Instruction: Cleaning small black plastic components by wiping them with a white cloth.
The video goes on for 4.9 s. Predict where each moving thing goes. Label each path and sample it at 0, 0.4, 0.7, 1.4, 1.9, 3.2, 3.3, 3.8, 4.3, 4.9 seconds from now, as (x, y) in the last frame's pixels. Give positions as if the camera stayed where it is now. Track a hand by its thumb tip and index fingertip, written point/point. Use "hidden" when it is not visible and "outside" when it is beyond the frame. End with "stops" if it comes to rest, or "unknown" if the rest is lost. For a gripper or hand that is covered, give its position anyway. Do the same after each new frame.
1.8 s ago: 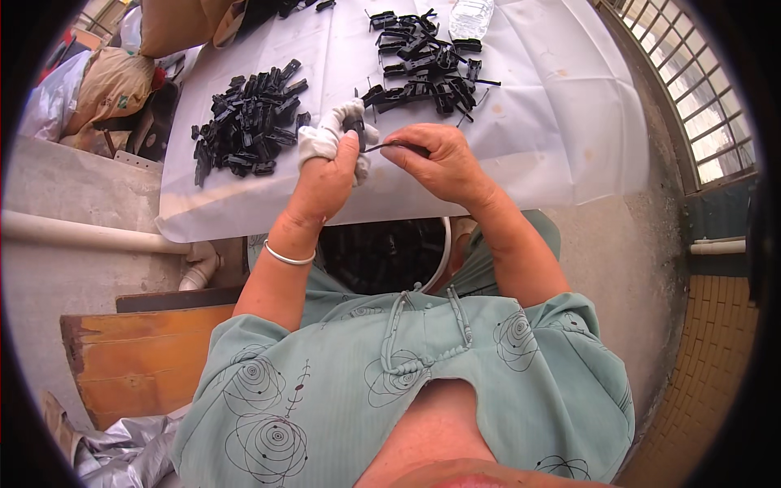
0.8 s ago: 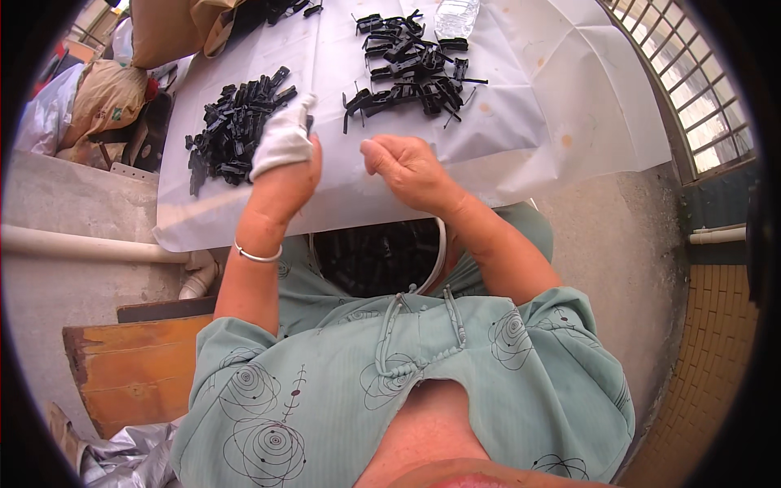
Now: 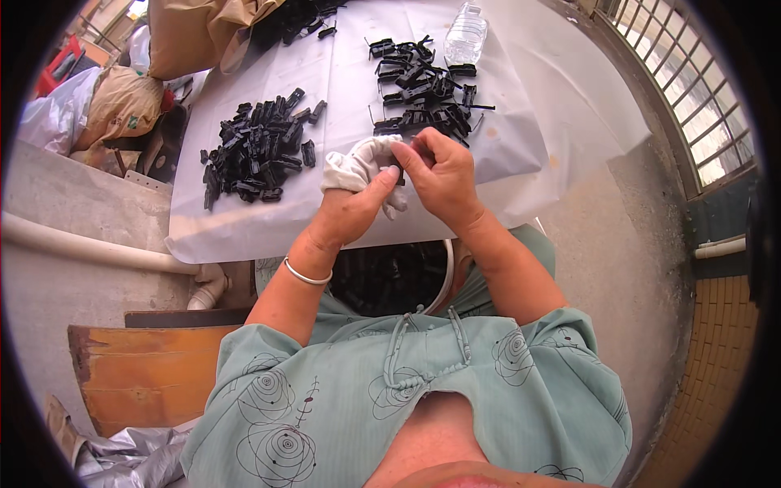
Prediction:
small trimming knife: (412, 144) hidden hidden hidden hidden hidden hidden (392, 167) (401, 154) (411, 140)
black plastic clip: (397, 168) (380, 163) (365, 148) (370, 161) hidden hidden hidden hidden hidden hidden
black plastic clip: hidden hidden hidden (389, 127) (389, 127) (384, 155) (384, 155) (353, 144) (370, 159) (346, 144)
left hand: (399, 167)/(402, 150) (389, 173)/(390, 155) (379, 155)/(372, 135) (378, 173)/(387, 158) (326, 146)/(333, 127) (388, 167)/(390, 149) (390, 170)/(390, 154) (359, 149)/(361, 129) (379, 169)/(387, 155) (319, 143)/(320, 127)
right hand: (394, 146)/(413, 155) (386, 157)/(393, 176) (393, 155)/(389, 164) (384, 165)/(389, 178) (381, 163)/(389, 180) (391, 150)/(393, 167) (388, 159)/(394, 174) (388, 171)/(391, 165) (386, 162)/(389, 169) (398, 145)/(403, 147)

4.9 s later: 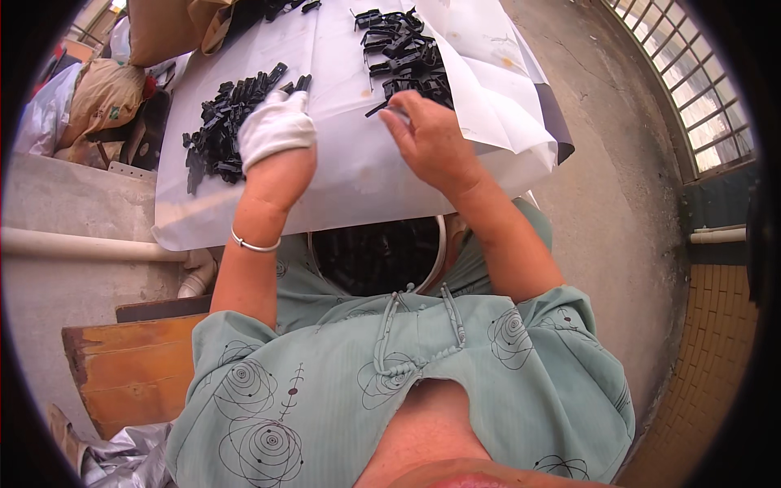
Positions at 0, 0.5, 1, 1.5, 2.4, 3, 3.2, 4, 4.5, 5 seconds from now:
small trimming knife: (398, 113) (405, 120) hidden hidden hidden (401, 138) (396, 130) (414, 123) (425, 119) (411, 128)
black plastic clip: (327, 119) (304, 108) stops
black plastic clip: (399, 89) (349, 108) (371, 121) (366, 134) (367, 139) (365, 137) (363, 137) hidden hidden hidden
black plastic clip: hidden hidden hidden hidden hidden hidden (401, 89) (402, 90) (382, 107) (346, 114)
left hand: (300, 120)/(301, 104) (337, 107)/(351, 101) (367, 127)/(364, 120) (361, 139)/(360, 118) (369, 148)/(367, 120) (360, 143)/(370, 119) (370, 148)/(380, 128) (311, 115)/(307, 86) (328, 110)/(336, 107) (323, 112)/(347, 100)
right hand: (384, 119)/(389, 122) (385, 124)/(384, 119) (359, 178)/(360, 154) (373, 176)/(365, 160) (372, 140)/(372, 162) (383, 144)/(387, 139) (381, 136)/(388, 145) (419, 104)/(423, 97) (408, 117)/(411, 109) (386, 133)/(386, 130)

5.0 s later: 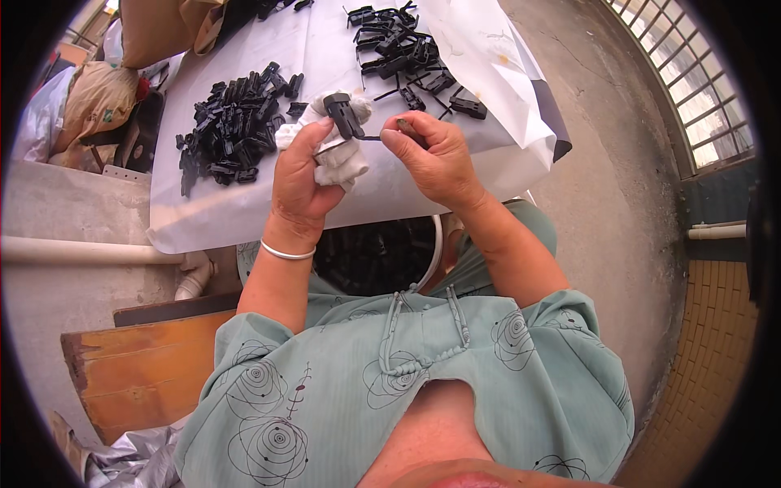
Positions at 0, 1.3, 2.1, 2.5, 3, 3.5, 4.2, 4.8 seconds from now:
black plastic clip: (343, 116) (368, 151) (369, 141) (374, 137) hidden hidden hidden hidden
black plastic clip: (469, 107) (469, 107) (469, 107) (469, 107) (465, 106) (380, 149) (400, 163) (381, 143)
left hand: (320, 115)/(344, 101) (371, 159)/(372, 132) (372, 152)/(386, 130) (375, 148)/(383, 128) (289, 120)/(274, 75) (366, 134)/(381, 126) (394, 155)/(399, 134) (384, 155)/(379, 132)
right hand: (383, 135)/(383, 132) (374, 144)/(375, 167) (379, 150)/(384, 146) (379, 143)/(386, 158) (458, 108)/(469, 99) (400, 156)/(390, 132) (392, 131)/(408, 138) (380, 142)/(382, 159)

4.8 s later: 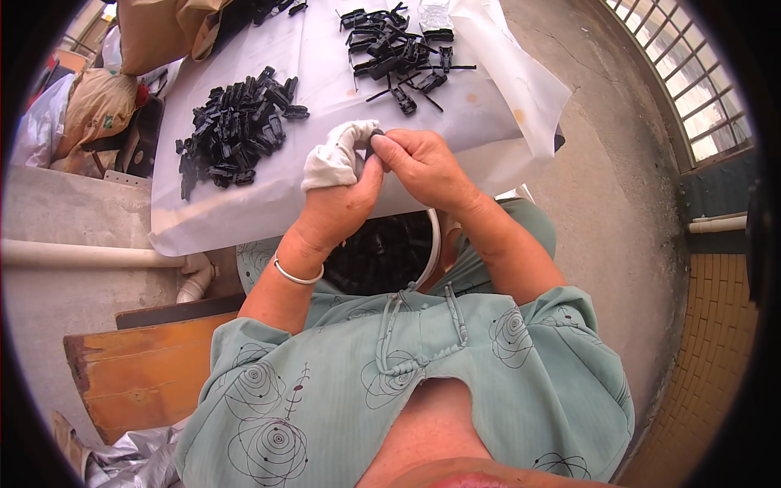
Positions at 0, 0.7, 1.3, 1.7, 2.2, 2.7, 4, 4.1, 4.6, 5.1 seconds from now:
small trimming knife: (406, 133) (404, 135) (412, 129) (417, 125) (423, 120) (416, 114) (403, 133) (392, 144) (409, 132) (428, 120)
black plastic clip: (404, 100) (404, 100) (404, 100) (391, 105) (380, 136) (387, 127) (355, 120) (348, 121) (364, 135) (336, 115)
left hand: (378, 156)/(373, 133) (379, 158)/(393, 140) (365, 157)/(373, 135) (329, 130)/(330, 102) (373, 138)/(390, 122) (364, 140)/(340, 103) (363, 131)/(360, 104) (354, 128)/(354, 104) (370, 147)/(380, 128) (290, 117)/(279, 75)
right hand: (374, 143)/(377, 160) (378, 141)/(387, 137) (368, 146)/(377, 158) (402, 115)/(412, 109) (419, 124)/(418, 114) (398, 122)/(400, 117) (395, 124)/(398, 133) (392, 143)/(399, 144) (380, 142)/(388, 151) (435, 113)/(445, 105)

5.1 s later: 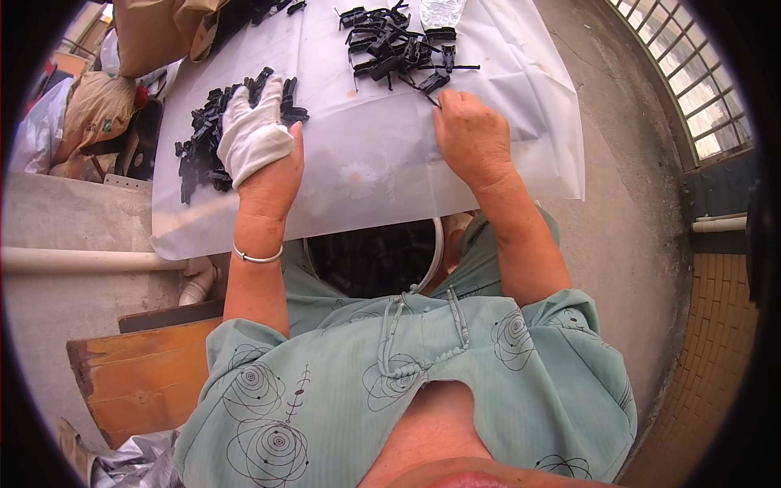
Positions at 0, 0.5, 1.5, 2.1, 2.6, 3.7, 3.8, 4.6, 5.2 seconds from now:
small trimming knife: (428, 121) (448, 108) hidden (402, 136) hidden hidden hidden (419, 133) hidden
black plastic clip: (335, 117) (308, 98) stops
black plastic clip: (433, 82) (390, 99) (383, 133) (345, 120) (369, 138) hidden hidden hidden hidden
black plastic clip: (448, 56) (448, 56) (448, 56) (448, 56) (448, 56) (445, 91) (435, 97) (391, 133) (381, 136)
left hand: (288, 119)/(275, 76) (346, 131)/(364, 123) (389, 149)/(387, 128) (351, 127)/(354, 105) (377, 149)/(387, 130) (380, 145)/(388, 124) (381, 141)/(390, 120) (389, 140)/(389, 121) (384, 147)/(385, 123)
right hand: (436, 112)/(446, 104) (424, 106)/(429, 106) (387, 136)/(396, 150) (395, 141)/(397, 135) (387, 142)/(394, 151) (461, 87)/(469, 79) (454, 94)/(460, 86) (391, 140)/(409, 134) (386, 136)/(382, 153)

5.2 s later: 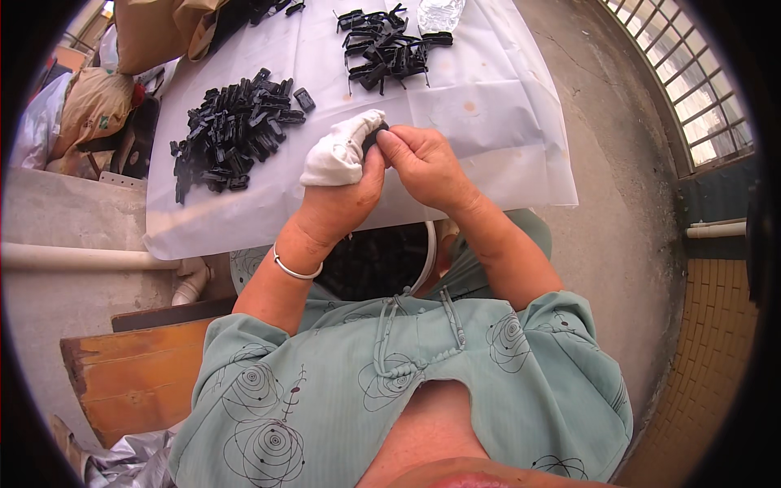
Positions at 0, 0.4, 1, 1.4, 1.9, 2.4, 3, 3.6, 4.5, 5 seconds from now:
small trimming knife: hidden hidden hidden (376, 153) (386, 142) hidden hidden (448, 102) hidden hidden
black plastic clip: (373, 138) (362, 142) (345, 136) (338, 136) (350, 144) (342, 139) (323, 133) (305, 127) stops
black plastic clip: hidden hidden hidden hidden hidden hidden (397, 93) (406, 96) (434, 249) (401, 252)
left hand: (377, 149)/(378, 125) (363, 156)/(364, 129) (355, 145)/(351, 121) (343, 137)/(349, 115) (358, 156)/(366, 126) (342, 149)/(347, 122) (334, 141)/(333, 127) (376, 139)/(372, 116) (384, 300)/(416, 272) (389, 262)/(405, 222)
right hand: (379, 138)/(375, 155) (367, 140)/(364, 161) (373, 141)/(372, 152) (376, 163)/(377, 158) (365, 145)/(374, 156) (354, 143)/(368, 156) (414, 108)/(425, 106) (442, 103)/(453, 108) (374, 225)/(381, 221) (357, 214)/(366, 218)

